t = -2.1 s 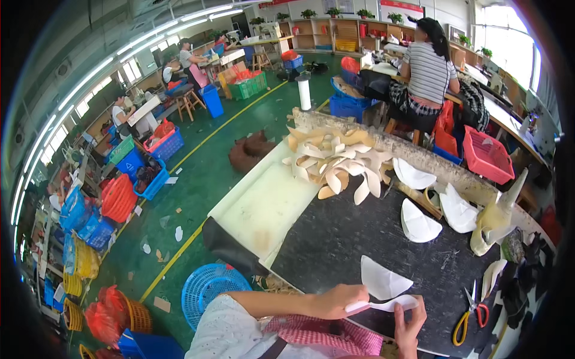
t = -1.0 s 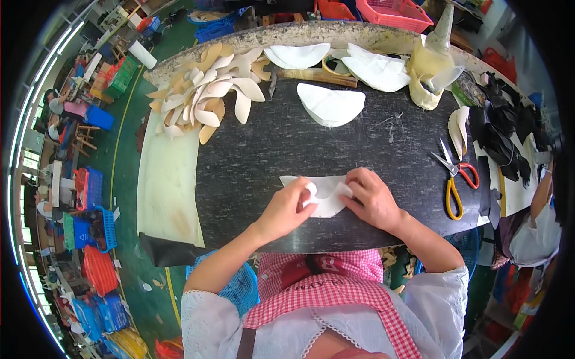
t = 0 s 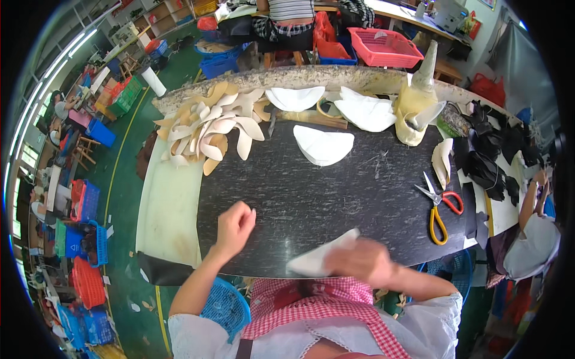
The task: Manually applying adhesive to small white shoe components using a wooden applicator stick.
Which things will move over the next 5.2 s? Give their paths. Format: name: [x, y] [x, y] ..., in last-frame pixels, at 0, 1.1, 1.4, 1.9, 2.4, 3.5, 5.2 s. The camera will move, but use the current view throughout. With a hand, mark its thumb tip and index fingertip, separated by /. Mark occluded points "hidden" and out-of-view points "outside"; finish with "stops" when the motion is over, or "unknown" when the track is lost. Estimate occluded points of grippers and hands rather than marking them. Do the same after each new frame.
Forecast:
white half-moon fabric piece: [322, 256] [320, 138] [322, 136] hidden hidden hidden hidden
white half-moon fabric piece: hidden hidden hidden [316, 184] [314, 221] [310, 231] [350, 207]
curved white adhesive strip: hidden hidden hidden hidden hidden [191, 96] [314, 257]
left hand: [255, 211]/[246, 219] [338, 183]/[346, 152] [341, 173]/[352, 140] [291, 159]/[288, 129] [218, 115]/[206, 113] [189, 101]/[189, 101] [309, 265]/[308, 253]
right hand: [343, 272]/[331, 262] [339, 156]/[333, 150] [352, 130]/[351, 128] [328, 210]/[325, 203] [323, 254]/[313, 240] [322, 252]/[308, 247] [330, 259]/[334, 260]

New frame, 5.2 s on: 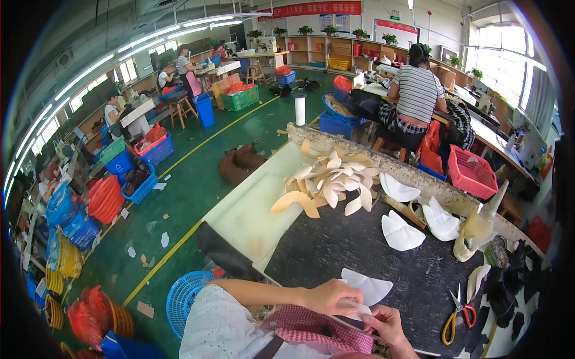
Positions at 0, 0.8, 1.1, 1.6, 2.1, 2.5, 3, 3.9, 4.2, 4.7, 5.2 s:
white half-moon fabric piece: [368, 286] [368, 286] [368, 286] [368, 286] [368, 286] [368, 286] [368, 286] [368, 286] [368, 286] [384, 287] [371, 291]
curved white adhesive strip: [358, 310] [373, 306] [386, 301] [370, 301] [341, 260] [339, 269] [307, 251] [354, 316] [373, 298] [366, 303] [360, 303]
left hand: [354, 312]/[358, 303] [362, 321]/[360, 311] [358, 279]/[350, 277] [359, 309]/[357, 302] [316, 219]/[320, 240] [326, 254]/[333, 274] [277, 223]/[295, 234] [337, 310]/[346, 304] [363, 299]/[375, 283] [355, 301]/[371, 282] [338, 266]/[350, 248]
right hand: [365, 318]/[367, 321] [362, 311]/[374, 321] [368, 302]/[381, 314] [369, 305]/[374, 313] [389, 286]/[396, 293] [350, 305]/[371, 281] [355, 349]/[354, 343] [364, 328]/[373, 320] [388, 298]/[394, 291] [378, 297]/[388, 293] [351, 339]/[361, 307]

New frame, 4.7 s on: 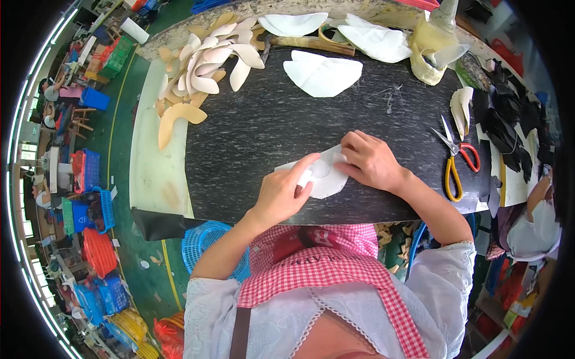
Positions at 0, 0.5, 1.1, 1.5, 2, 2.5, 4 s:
white half-moon fabric piece: [319, 173] [318, 173] [318, 159] stops
curved white adhesive strip: [179, 112] [179, 112] [181, 113] [251, 176] [311, 203] [258, 206] [321, 182]
left hand: [309, 185]/[315, 154] [263, 156]/[259, 127] [169, 123]/[170, 113] [237, 172]/[232, 175] [314, 233]/[299, 220] [180, 181]/[198, 179] [301, 188]/[301, 159]
right hand: [335, 169]/[345, 156] [333, 231]/[320, 191] [325, 194]/[296, 190] [308, 163]/[299, 176] [303, 218]/[319, 222] [353, 171]/[367, 182] [347, 174]/[354, 170]

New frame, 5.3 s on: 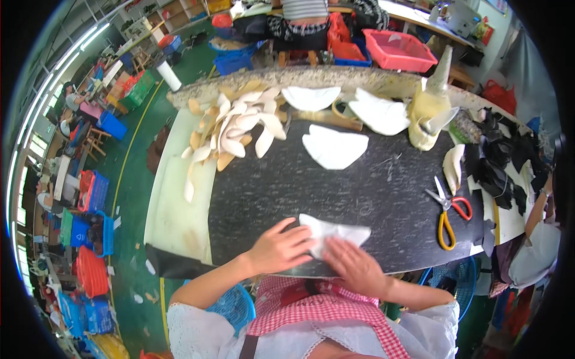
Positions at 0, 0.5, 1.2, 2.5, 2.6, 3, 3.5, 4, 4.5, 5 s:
white half-moon fabric piece: [332, 235] [342, 146] hidden hidden hidden hidden hidden hidden hidden hidden
white half-moon fabric piece: hidden hidden [341, 129] [340, 217] stops
curved white adhesive strip: [191, 171] [191, 171] [181, 179] [340, 207] [324, 212] [312, 217] [223, 248] [312, 284] [342, 224] [343, 226]
left hand: [305, 254]/[313, 245] [289, 246]/[294, 235] [184, 172]/[185, 173] [287, 223]/[267, 204] [334, 267]/[318, 251] [279, 200]/[294, 206] [191, 231]/[210, 236] [314, 268]/[313, 248] [327, 227]/[331, 212] [330, 231]/[336, 213]
right hand: [334, 282]/[326, 250] [354, 172]/[351, 151] [365, 139]/[362, 137] [342, 228]/[345, 233] [322, 249]/[326, 255] [342, 247]/[341, 249] [368, 289]/[360, 279] [337, 292]/[339, 282] [361, 218]/[363, 214] [358, 217]/[372, 211]

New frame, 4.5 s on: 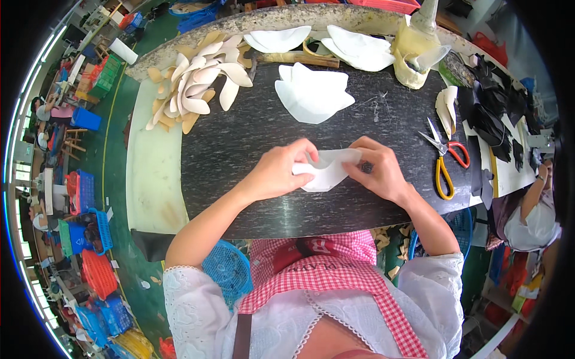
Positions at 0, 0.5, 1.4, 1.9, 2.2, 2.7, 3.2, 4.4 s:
white half-moon fabric piece: [325, 164] [324, 164] [389, 172] [312, 178] [316, 171] [324, 177] stops
curved white adhesive strip: [325, 173] [327, 175] [392, 181] hidden hidden hidden hidden hidden
curved white adhesive strip: hidden hidden hidden hidden hidden hidden [155, 85] [330, 206]
left hand: [309, 179]/[311, 160] [314, 182]/[318, 161] [250, 143]/[250, 137] [195, 59]/[190, 50] [213, 80]/[212, 78] [168, 86]/[171, 82] [151, 93]/[150, 90] [311, 231]/[315, 223]
right hand: [347, 164]/[349, 160] [344, 163]/[358, 156] [400, 198]/[396, 195] [326, 197]/[312, 190] [327, 193]/[313, 186] [324, 191]/[323, 190] [318, 201]/[307, 190] [332, 226]/[340, 228]

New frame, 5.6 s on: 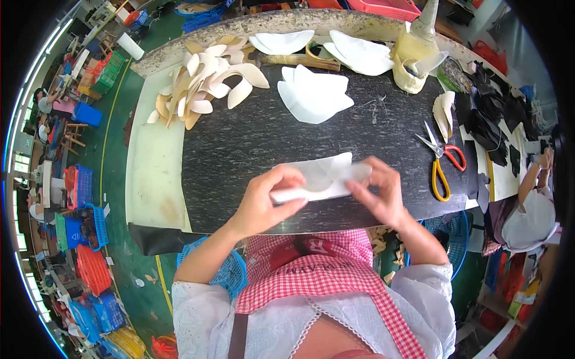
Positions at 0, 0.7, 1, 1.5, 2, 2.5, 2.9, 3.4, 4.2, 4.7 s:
white half-moon fabric piece: [319, 171] [319, 171] [319, 178] [322, 175] [356, 146] [362, 55] stops
white half-moon fabric piece: hidden hidden hidden hidden hidden [312, 121] [316, 176] [319, 172] stops
curved white adhesive strip: [321, 190] [319, 191] [320, 190] [314, 186] [355, 158] hidden hidden hidden hidden hidden
curved white adhesive strip: [246, 72] [246, 72] [246, 72] [246, 72] [246, 72] [246, 72] [259, 72] [239, 115] [283, 95] [379, 95]
curved tan-backed strip: hidden hidden hidden hidden hidden hidden [258, 93] [282, 87] stops
left hand: [304, 203]/[300, 183] [300, 189]/[305, 184] [302, 187]/[305, 180] [297, 181]/[302, 163] [249, 164]/[247, 156] [279, 162]/[278, 155] [251, 71]/[254, 59] [231, 97]/[232, 90] [304, 143]/[309, 127] [272, 137]/[263, 109]
right hand: [349, 188]/[355, 189] [343, 177]/[343, 172] [340, 175]/[349, 174] [323, 241]/[316, 189] [379, 169]/[374, 163] [344, 138]/[338, 128] [338, 196]/[339, 190] [275, 122]/[270, 124] [328, 125]/[321, 136] [409, 101]/[407, 112]

